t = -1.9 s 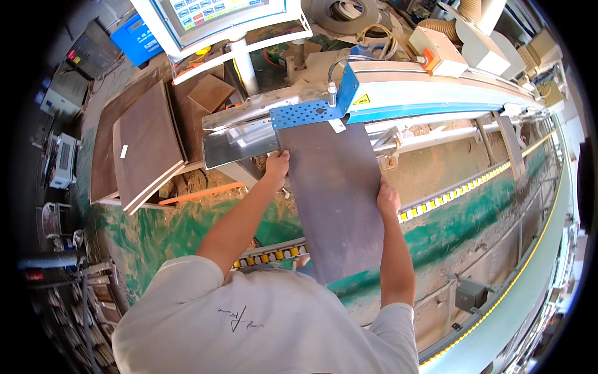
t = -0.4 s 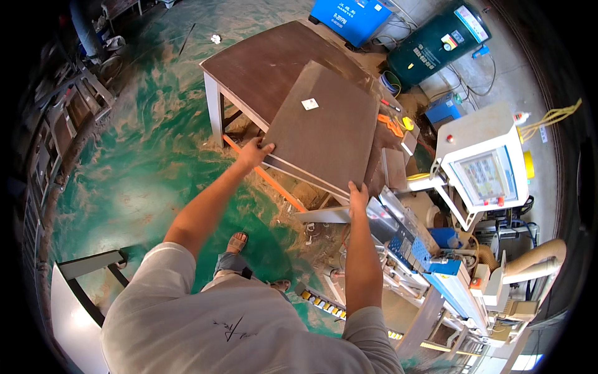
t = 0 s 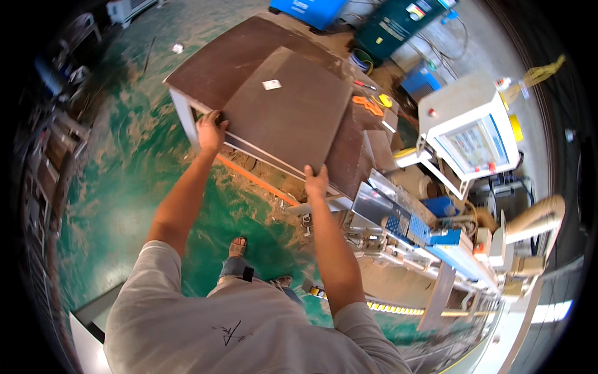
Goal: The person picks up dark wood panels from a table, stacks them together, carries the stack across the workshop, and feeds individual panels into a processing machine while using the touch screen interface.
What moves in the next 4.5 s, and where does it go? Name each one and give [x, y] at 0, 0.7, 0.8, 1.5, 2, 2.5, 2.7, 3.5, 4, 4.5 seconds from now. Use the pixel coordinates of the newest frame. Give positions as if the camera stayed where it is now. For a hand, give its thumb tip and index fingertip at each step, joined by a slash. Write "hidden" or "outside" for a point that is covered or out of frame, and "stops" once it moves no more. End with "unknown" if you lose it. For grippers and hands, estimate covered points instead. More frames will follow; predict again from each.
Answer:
dark wood panel with white label: [288, 110] [299, 199] [298, 206] [359, 260] [364, 254] [369, 259] [375, 263] [401, 276] [456, 302] [456, 302]
dark wood panel with white label: hidden [290, 107] [290, 107] [290, 107] [290, 107] [290, 107] [290, 107] [290, 107] [290, 107] [289, 120]
left hand: [231, 123]/[224, 114] [212, 164]/[212, 168] [227, 159]/[227, 165] [312, 223]/[302, 221] [337, 228]/[330, 225] [335, 226]/[329, 225] [347, 231]/[341, 230] [388, 253]/[381, 254] [322, 201]/[318, 208] [291, 166]/[291, 175]
right hand: [310, 168]/[325, 166] [326, 233]/[316, 234] [326, 228]/[317, 230] [378, 274]/[370, 275] [395, 275]/[383, 281] [396, 276]/[385, 282] [403, 279]/[391, 285] [407, 290]/[412, 288] [355, 285]/[358, 281] [346, 275]/[346, 273]

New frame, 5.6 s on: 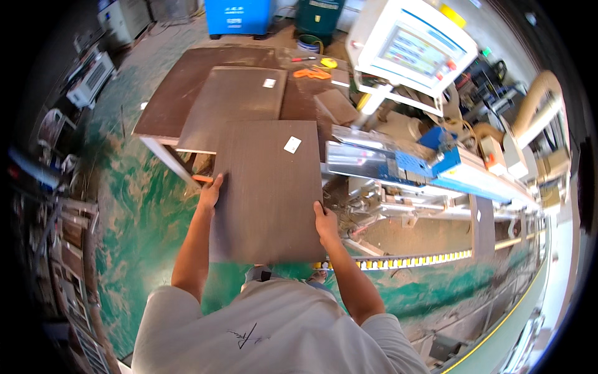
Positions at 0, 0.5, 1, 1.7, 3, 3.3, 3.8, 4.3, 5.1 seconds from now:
dark wood panel with white label: [268, 190] [352, 211] [378, 210] [391, 217] [461, 225] stops
dark wood panel with corner label: [234, 103] [234, 103] [234, 103] [234, 103] [234, 103] [234, 103] [233, 118] [243, 163] [325, 207]
left hand: [219, 174]/[220, 179] [310, 188]/[301, 195] [331, 190]/[325, 195] [335, 188]/[330, 194] [352, 188]/[352, 197] [250, 168]/[248, 172] [242, 152]/[244, 158] [247, 225]/[247, 234] [264, 186]/[257, 191]
right hand: [316, 204]/[315, 209] [394, 226]/[387, 233] [414, 220]/[406, 231] [418, 221]/[408, 231] [383, 248]/[383, 246] [381, 248]/[380, 248] [348, 231]/[350, 232] [292, 187]/[293, 191] [364, 227]/[360, 231]

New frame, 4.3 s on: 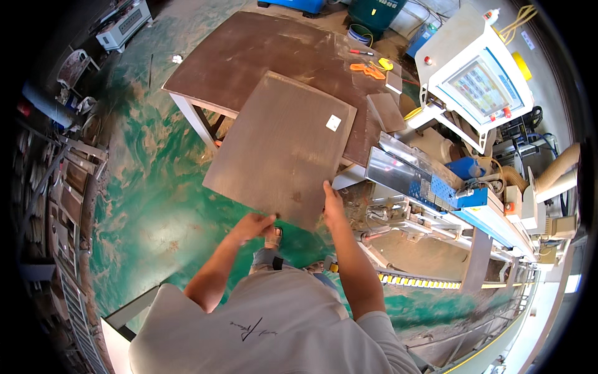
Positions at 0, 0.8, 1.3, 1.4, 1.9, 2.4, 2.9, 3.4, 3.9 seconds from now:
dark wood panel with corner label: [282, 150] [352, 211] [392, 225] [397, 226] [397, 225] [405, 231] [431, 245] [454, 258] [465, 263]
left hand: [273, 214]/[270, 223] [297, 176]/[286, 178] [347, 194]/[335, 198] [350, 195]/[341, 200] [351, 198]/[343, 201] [354, 199]/[348, 202] [379, 205]/[373, 206] [412, 217]/[403, 219] [404, 217]/[395, 219]
right hand: [325, 183]/[322, 186] [383, 237]/[377, 239] [419, 240]/[409, 246] [422, 240]/[411, 247] [424, 242]/[414, 250] [426, 244]/[415, 252] [443, 247]/[431, 254] [443, 257]/[447, 257] [418, 261]/[422, 255]

